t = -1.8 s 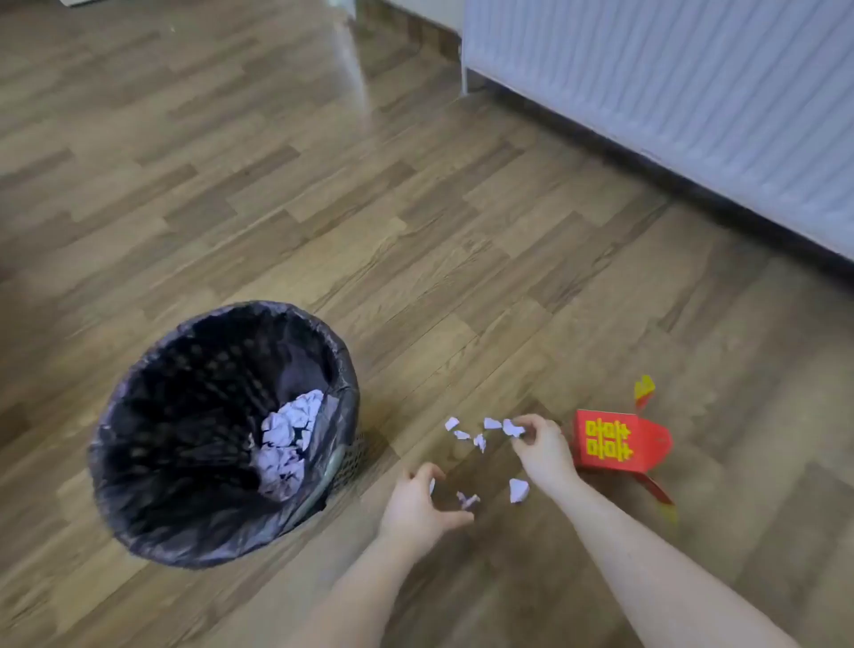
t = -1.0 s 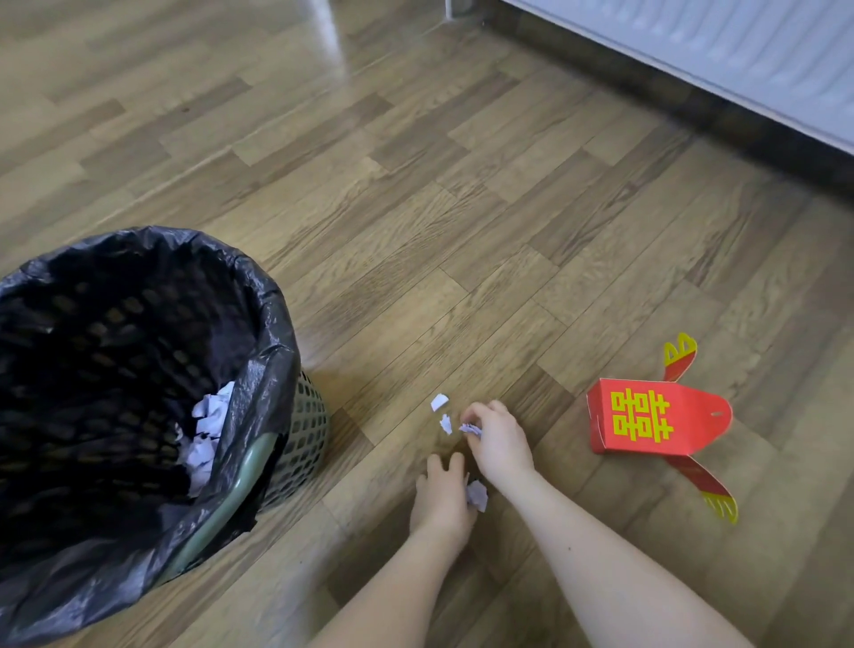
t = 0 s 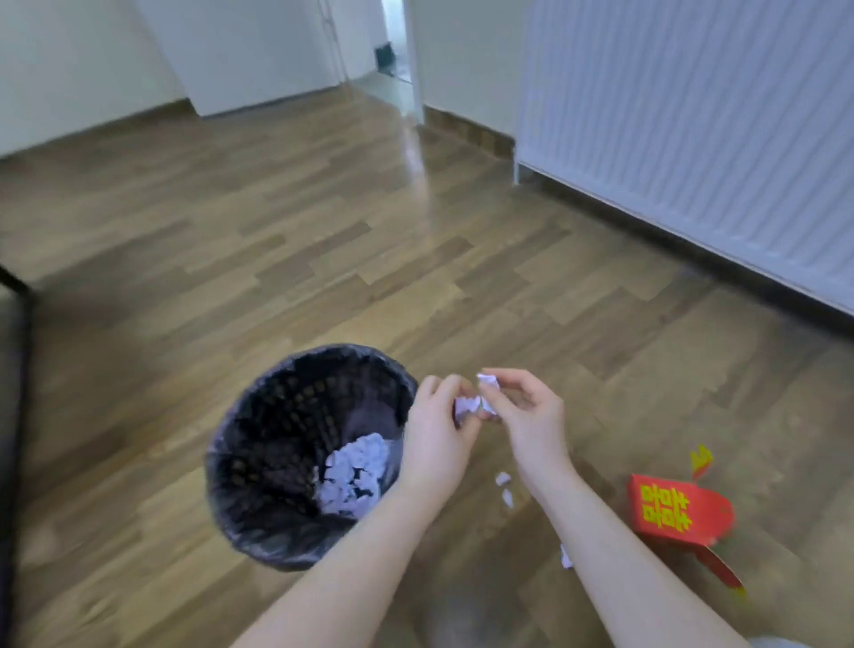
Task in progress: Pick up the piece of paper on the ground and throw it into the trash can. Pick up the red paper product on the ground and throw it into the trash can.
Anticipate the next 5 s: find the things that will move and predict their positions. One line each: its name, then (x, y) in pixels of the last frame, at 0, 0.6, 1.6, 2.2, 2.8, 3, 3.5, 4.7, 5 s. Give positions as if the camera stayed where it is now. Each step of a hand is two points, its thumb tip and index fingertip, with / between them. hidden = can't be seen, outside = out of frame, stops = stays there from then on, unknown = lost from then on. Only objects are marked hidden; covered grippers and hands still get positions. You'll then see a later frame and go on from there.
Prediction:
bunch of white paper scraps: (476, 399) (345, 478) hidden hidden hidden hidden hidden hidden hidden
pair of small white paper scraps: (504, 488) hidden (509, 500) (517, 524) (451, 481) (422, 462) (332, 404) hidden hidden
crumpled white paper scrap: (566, 557) hidden (569, 554) (569, 553) (568, 546) (554, 498) (379, 383) hidden hidden
red paper gift box: (678, 510) (678, 510) (678, 510) (678, 510) (678, 510) (678, 510) (678, 510) (685, 527) (663, 469)
left hand: (473, 411)/(469, 404) (300, 438)/(319, 398) (505, 501)/(521, 476) (511, 522)/(519, 504) (515, 513)/(518, 505) (532, 481)/(530, 481) (340, 397)/(334, 404) (673, 516)/(663, 470) (658, 476)/(642, 436)
right hand: (481, 386)/(479, 377) (343, 400)/(324, 401) (565, 564)/(567, 550) (565, 557)/(566, 551) (562, 553)/(564, 545) (546, 512)/(549, 502) (381, 400)/(372, 384) (676, 533)/(664, 534) (660, 488)/(649, 475)

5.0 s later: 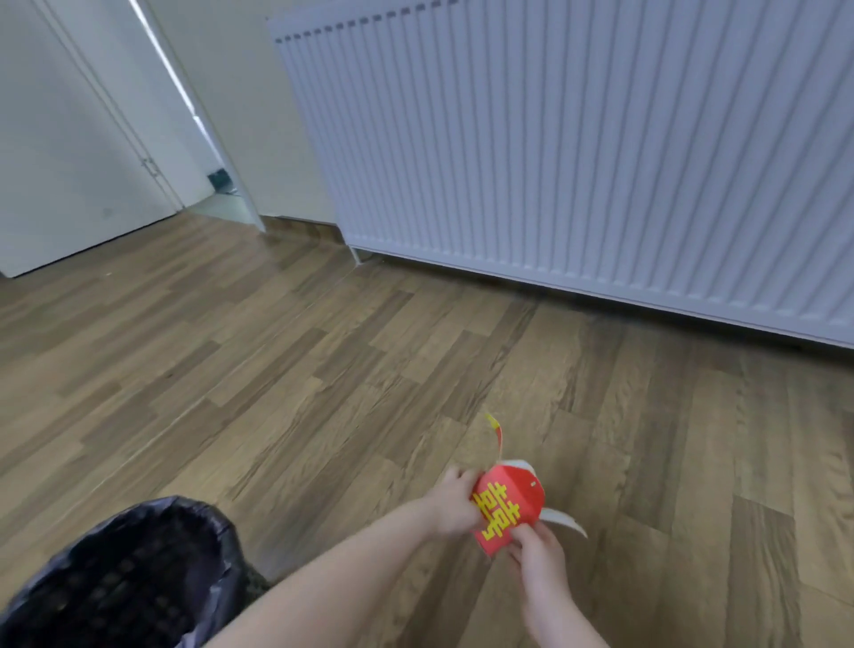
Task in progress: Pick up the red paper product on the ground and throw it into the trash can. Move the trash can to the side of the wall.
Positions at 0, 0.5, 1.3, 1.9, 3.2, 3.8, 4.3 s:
red paper gift box: (504, 506) (175, 430) outside outside stops
trash can with black liner: (131, 585) (131, 585) (131, 585) outside hidden hidden hidden
left hand: (488, 521)/(482, 478) (179, 480)/(166, 406) outside outside unknown
right hand: (500, 530)/(495, 518) (226, 461)/(222, 411) (105, 644)/(117, 604) (205, 552)/(211, 512) unknown

